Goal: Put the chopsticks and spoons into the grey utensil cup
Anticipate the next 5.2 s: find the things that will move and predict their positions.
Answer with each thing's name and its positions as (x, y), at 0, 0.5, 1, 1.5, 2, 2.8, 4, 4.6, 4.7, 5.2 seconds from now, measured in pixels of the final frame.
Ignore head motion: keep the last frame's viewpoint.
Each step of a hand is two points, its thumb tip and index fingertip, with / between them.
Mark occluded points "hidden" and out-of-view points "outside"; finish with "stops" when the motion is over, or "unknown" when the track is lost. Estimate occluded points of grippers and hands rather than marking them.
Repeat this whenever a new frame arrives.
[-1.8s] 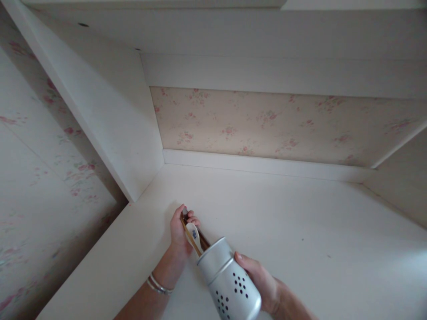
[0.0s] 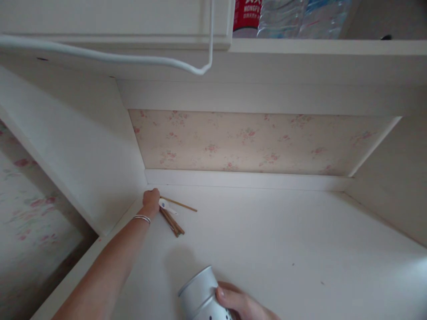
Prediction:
grey perforated utensil cup: (204, 300) (201, 300) (201, 301) (210, 300) (209, 309) (218, 281) hidden (191, 195) stops
white ceramic spoon: (167, 206) (186, 205) (185, 204) (188, 205) (179, 207) stops
metal spoon: hidden hidden hidden (164, 196) (149, 198) stops
metal spoon: hidden hidden hidden hidden hidden (160, 202) (153, 217) stops
left hand: (161, 184)/(159, 184) (169, 179)/(165, 187) (180, 182)/(180, 183) (181, 218)/(179, 214) (163, 214)/(166, 205) (163, 215)/(166, 209) (179, 261)/(165, 268) stops
right hand: (220, 291)/(204, 305) (219, 294)/(199, 292) (221, 299)/(199, 297) (221, 285)/(203, 280) (220, 297)/(202, 285) (233, 282)/(221, 258) unknown

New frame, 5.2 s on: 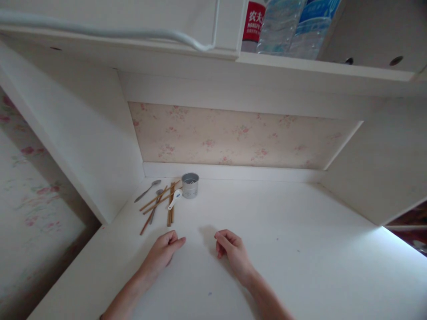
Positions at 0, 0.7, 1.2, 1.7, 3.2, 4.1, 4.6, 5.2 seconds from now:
white ceramic spoon: (175, 198) (175, 198) (175, 198) (175, 198) (175, 198) (175, 198) (175, 198) (178, 217)
metal spoon: (148, 190) (148, 190) (148, 190) (148, 190) (148, 190) (148, 190) (149, 196) (151, 204)
dark wooden chopstick: (153, 211) (153, 211) (153, 211) (153, 211) (153, 211) (149, 217) (146, 220) (143, 217)
left hand: (186, 237)/(172, 246) (185, 238)/(172, 247) (185, 238)/(172, 246) (185, 237)/(171, 246) (183, 237)/(170, 245) (175, 204)/(169, 207) (179, 191)/(174, 182) (184, 206)/(178, 196)
right hand: (218, 231)/(216, 242) (224, 227)/(215, 240) (221, 231)/(216, 233) (219, 231)/(215, 233) (217, 235)/(216, 238) (210, 239)/(208, 245) (214, 236)/(210, 241) (214, 236)/(210, 241)

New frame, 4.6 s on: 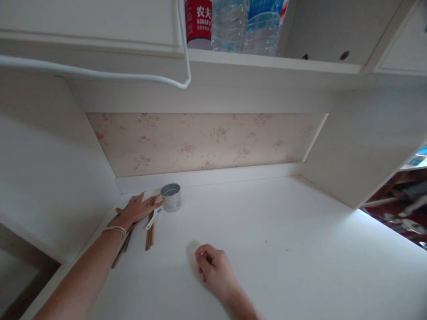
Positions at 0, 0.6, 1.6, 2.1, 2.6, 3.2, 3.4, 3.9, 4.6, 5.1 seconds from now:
grey perforated utensil cup: (171, 197) (171, 197) (171, 197) (176, 202) (209, 233) (213, 256) stops
white ceramic spoon: (154, 217) (160, 237) (163, 293) stops
metal spoon: (123, 220) (127, 227) (110, 281) (122, 269) stops
wooden chopstick: hidden hidden hidden hidden hidden hidden hidden hidden (149, 261) (153, 232)
dark wooden chopstick: (124, 245) (117, 245) (99, 304) (103, 299) stops
wooden chopstick: (150, 225) (156, 219) (162, 241) (164, 244) stops
left hand: (160, 205)/(154, 196) (165, 223)/(159, 211) (158, 265)/(161, 256) (153, 265)/(160, 264) (158, 264)/(162, 261) (161, 265)/(163, 260) (161, 265)/(163, 261) (149, 266)/(151, 262) (147, 276)/(146, 283) (156, 244)/(156, 242)
right hand: (198, 254)/(194, 260) (198, 254)/(194, 260) (185, 233)/(185, 220) (178, 204)/(178, 202) (213, 244)/(211, 240) (218, 275)/(213, 270) (220, 278)/(214, 271) (240, 256)/(240, 252) (235, 247)/(234, 243) (236, 241)/(233, 244)

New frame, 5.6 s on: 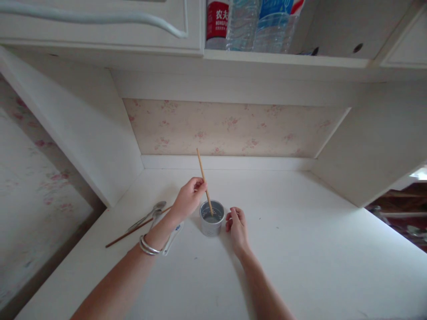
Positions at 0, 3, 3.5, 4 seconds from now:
wooden chopstick: (205, 182) (216, 198) stops
wooden chopstick: hidden (128, 220) (206, 187) (238, 183)
left hand: (207, 183)/(206, 183) (220, 235)/(213, 207) unknown
right hand: (232, 208)/(230, 211) (157, 221)/(153, 217) (207, 193)/(212, 184) (241, 181)/(238, 179)

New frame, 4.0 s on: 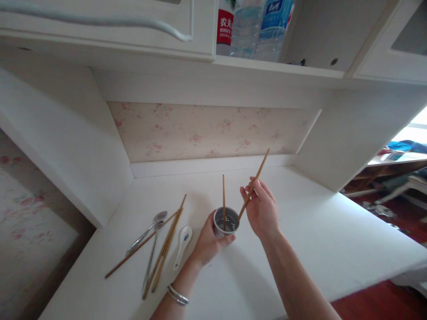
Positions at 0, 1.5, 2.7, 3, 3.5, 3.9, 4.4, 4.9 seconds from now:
wooden chopstick: (254, 184) (228, 204) (232, 204) stops
wooden chopstick: (160, 256) (160, 256) (160, 256) (162, 258) (165, 255) (172, 236) (207, 197) (227, 199)
left hand: (236, 237)/(225, 212) (236, 239)/(227, 210) (174, 224)/(174, 227) (175, 227)/(170, 235) (177, 226)/(172, 237) (182, 210)/(179, 217) (203, 182)/(199, 182) (226, 188)/(222, 188)
right hand: (254, 182)/(250, 180) (233, 205)/(227, 198) (232, 235)/(228, 211) stops

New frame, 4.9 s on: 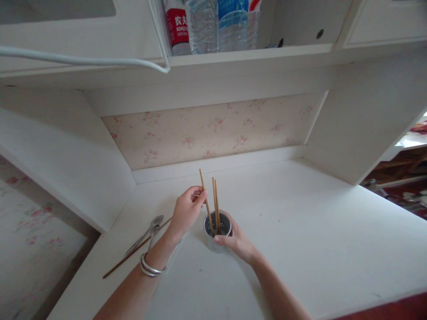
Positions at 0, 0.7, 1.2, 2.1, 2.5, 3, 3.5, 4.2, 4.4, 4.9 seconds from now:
wooden chopstick: (162, 254) (162, 254) (162, 254) (162, 254) (162, 254) (166, 254) (162, 240) (223, 191) (231, 195) (222, 207)
left hand: (207, 192)/(206, 191) (214, 199)/(214, 199) (215, 205)/(215, 202) unknown
right hand: (214, 240)/(213, 215) (215, 240)/(214, 213) (214, 240)/(213, 211) (218, 237)/(217, 215) (168, 236)/(168, 237) (172, 228)/(175, 225) (164, 211)/(167, 216) (235, 178)/(232, 186) (240, 182)/(239, 191) (224, 195)/(224, 201)

